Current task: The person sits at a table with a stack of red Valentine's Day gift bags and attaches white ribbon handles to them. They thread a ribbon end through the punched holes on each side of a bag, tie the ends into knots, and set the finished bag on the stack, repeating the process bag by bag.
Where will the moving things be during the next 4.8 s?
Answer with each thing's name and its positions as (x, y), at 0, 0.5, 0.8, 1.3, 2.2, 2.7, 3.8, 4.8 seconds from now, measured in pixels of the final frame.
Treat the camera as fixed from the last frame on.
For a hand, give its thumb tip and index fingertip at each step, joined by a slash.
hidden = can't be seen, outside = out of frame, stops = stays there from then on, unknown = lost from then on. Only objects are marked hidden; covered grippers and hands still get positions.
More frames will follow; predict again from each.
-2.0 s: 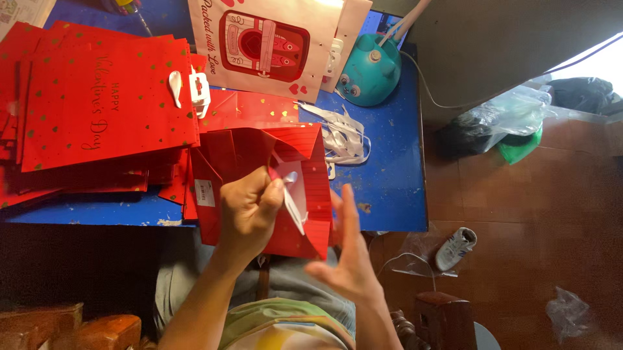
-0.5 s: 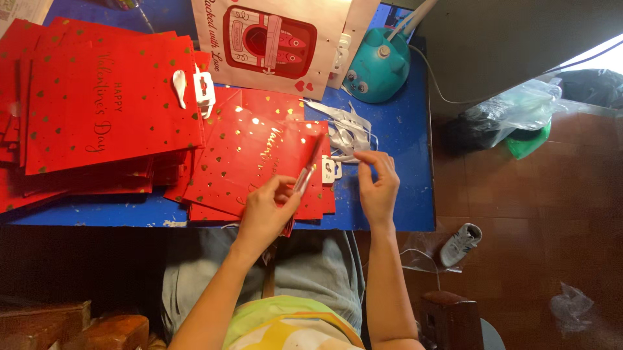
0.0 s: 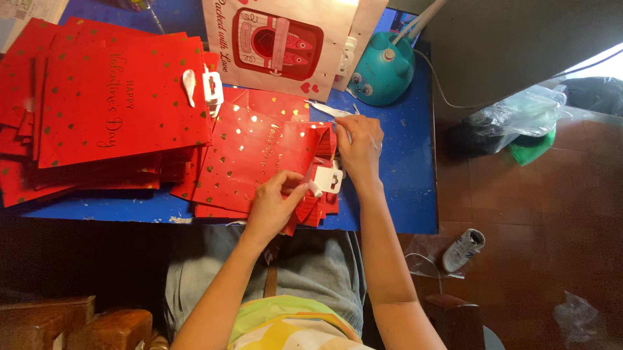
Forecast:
white ribbon handle: hidden hidden (314, 185) (312, 190) (302, 184) (297, 181) (308, 165) (292, 155)
left hand: (306, 184)/(302, 180) (301, 183)/(297, 184) (300, 190)/(301, 183) (304, 192)/(305, 189) (304, 180)/(307, 182) (293, 173)/(294, 176) (301, 178)/(300, 179) (288, 169)/(290, 166)
right hand: (338, 125)/(338, 120) (385, 118)/(386, 116) (318, 188)/(320, 184) (314, 194)/(316, 189) (316, 192)/(319, 187) (317, 191)/(319, 186) (318, 190)/(321, 184) (320, 186)/(321, 181)

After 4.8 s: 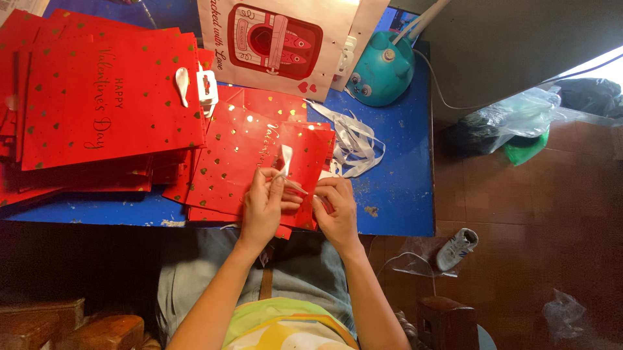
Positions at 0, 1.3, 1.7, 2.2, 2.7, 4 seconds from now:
white ribbon handle: (286, 163) (295, 201) (281, 197) (294, 207) (292, 209) (296, 204)
left hand: (281, 178)/(283, 175) (266, 198)/(272, 175) (286, 141)/(292, 134) (292, 180)/(302, 163) (295, 163)/(296, 156) (309, 169)/(309, 163)
right hand: (313, 198)/(315, 193) (304, 190)/(316, 184) (309, 186)/(314, 171) (310, 187)/(316, 173) (310, 187)/(315, 171) (330, 177)/(326, 164)

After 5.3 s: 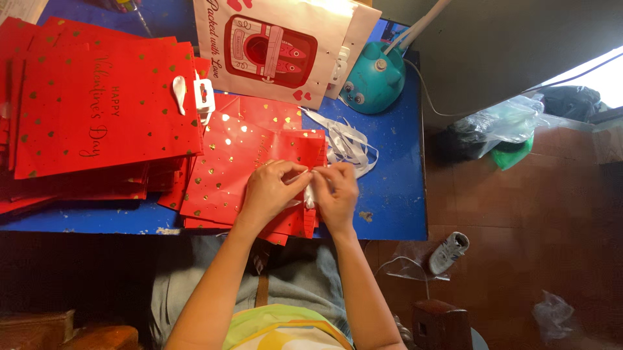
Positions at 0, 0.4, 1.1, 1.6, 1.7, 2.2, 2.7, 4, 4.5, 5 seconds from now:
red Valentine's gift bag: (251, 175) (249, 177) (247, 187) (248, 186) (248, 186) (250, 181) (230, 199) (160, 63) (63, 104) (64, 103)
red Valentine's gift bag: hidden hidden hidden hidden hidden hidden hidden outside outside (159, 200)
white ribbon handle: (297, 181) (299, 179) (291, 188) (291, 184) (292, 183) (307, 182) (282, 173) hidden (134, 79) (134, 79)
left hand: (308, 177)/(303, 171) (308, 180)/(300, 171) (304, 184)/(298, 177) (302, 180)/(296, 173) (301, 179)/(296, 173) (293, 171)/(282, 179) (256, 173)/(241, 189) (65, 231)/(5, 230) (158, 128)/(120, 98) (228, 146)/(212, 104)
right hand: (317, 175)/(319, 168) (312, 179)/(316, 165) (308, 185)/(312, 172) (309, 180)/(310, 174) (309, 179)/(310, 173) (327, 181)/(322, 177) (319, 202)/(320, 174) (253, 69)/(265, 13) (193, 131)/(192, 95) (253, 200)/(265, 161)

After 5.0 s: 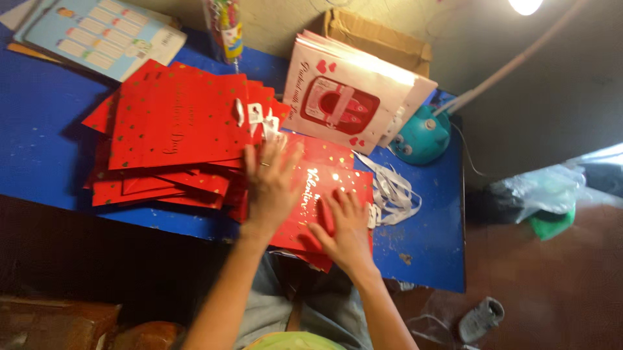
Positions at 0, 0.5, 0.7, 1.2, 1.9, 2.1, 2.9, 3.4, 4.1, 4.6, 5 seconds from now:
red Valentine's gift bag: (310, 206) (332, 205) (336, 208) (355, 215) (339, 210) (334, 208) (338, 206) (327, 209) (327, 206) (324, 199) (328, 198)
white ribbon handle: hidden hidden hidden hidden (366, 216) (361, 220) (341, 233) (349, 224) (334, 210) (331, 214) (332, 221)
left hand: (303, 177)/(299, 143) (328, 202)/(319, 173) (348, 215)/(338, 187) (368, 228)/(356, 193) (340, 215)/(338, 201) (338, 214)/(340, 202) (335, 215)/(338, 200) (339, 223)/(346, 216) (331, 206)/(330, 207) (336, 211)/(335, 208) (343, 223)/(342, 218)
right hand: (313, 226)/(328, 194) (364, 220)/(376, 199) (364, 229)/(373, 209) (391, 183)/(392, 181) (384, 200)/(383, 194) (374, 201)/(373, 197) (349, 222)/(348, 218) (352, 230)/(353, 225) stops

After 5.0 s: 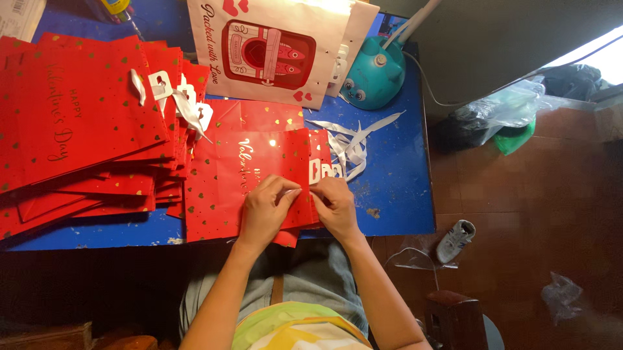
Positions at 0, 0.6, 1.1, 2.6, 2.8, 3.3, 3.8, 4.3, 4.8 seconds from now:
white ribbon handle: (284, 192) (276, 190) (277, 190) (286, 196) (285, 193) (273, 183) (276, 184) (231, 185) (288, 224)
left hand: (296, 192)/(294, 187) (290, 182)/(287, 178) (290, 183)/(285, 181) (292, 194)/(290, 185) (298, 194)/(292, 187) (283, 181)/(281, 183) (277, 188)/(280, 182) (168, 178)/(177, 178) (287, 168)/(289, 155)
right hand: (310, 194)/(309, 189) (312, 194)/(310, 189) (312, 194)/(311, 190) (312, 193)/(311, 189) (312, 193)/(312, 190) (310, 191)/(309, 189) (311, 192)/(316, 175) (311, 193)/(317, 174) (312, 194)/(321, 163)

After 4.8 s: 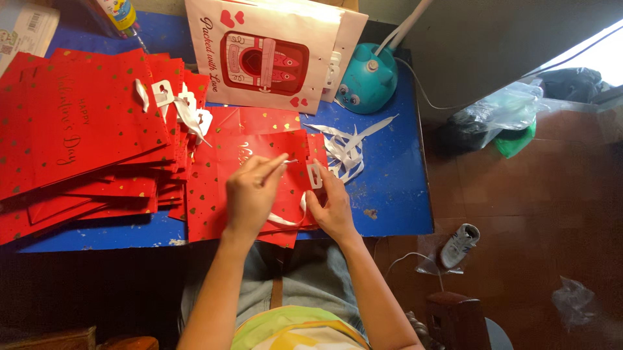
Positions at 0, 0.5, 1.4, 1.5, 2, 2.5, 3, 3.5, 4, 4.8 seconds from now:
right hand: (309, 194)/(317, 163) (309, 195)/(313, 163) (309, 194)/(311, 163) (309, 194)/(311, 163) (316, 181)/(305, 167) (301, 161)/(299, 147) (299, 164)/(298, 156) (303, 164)/(310, 157) (301, 162)/(302, 149) (301, 164)/(304, 153)

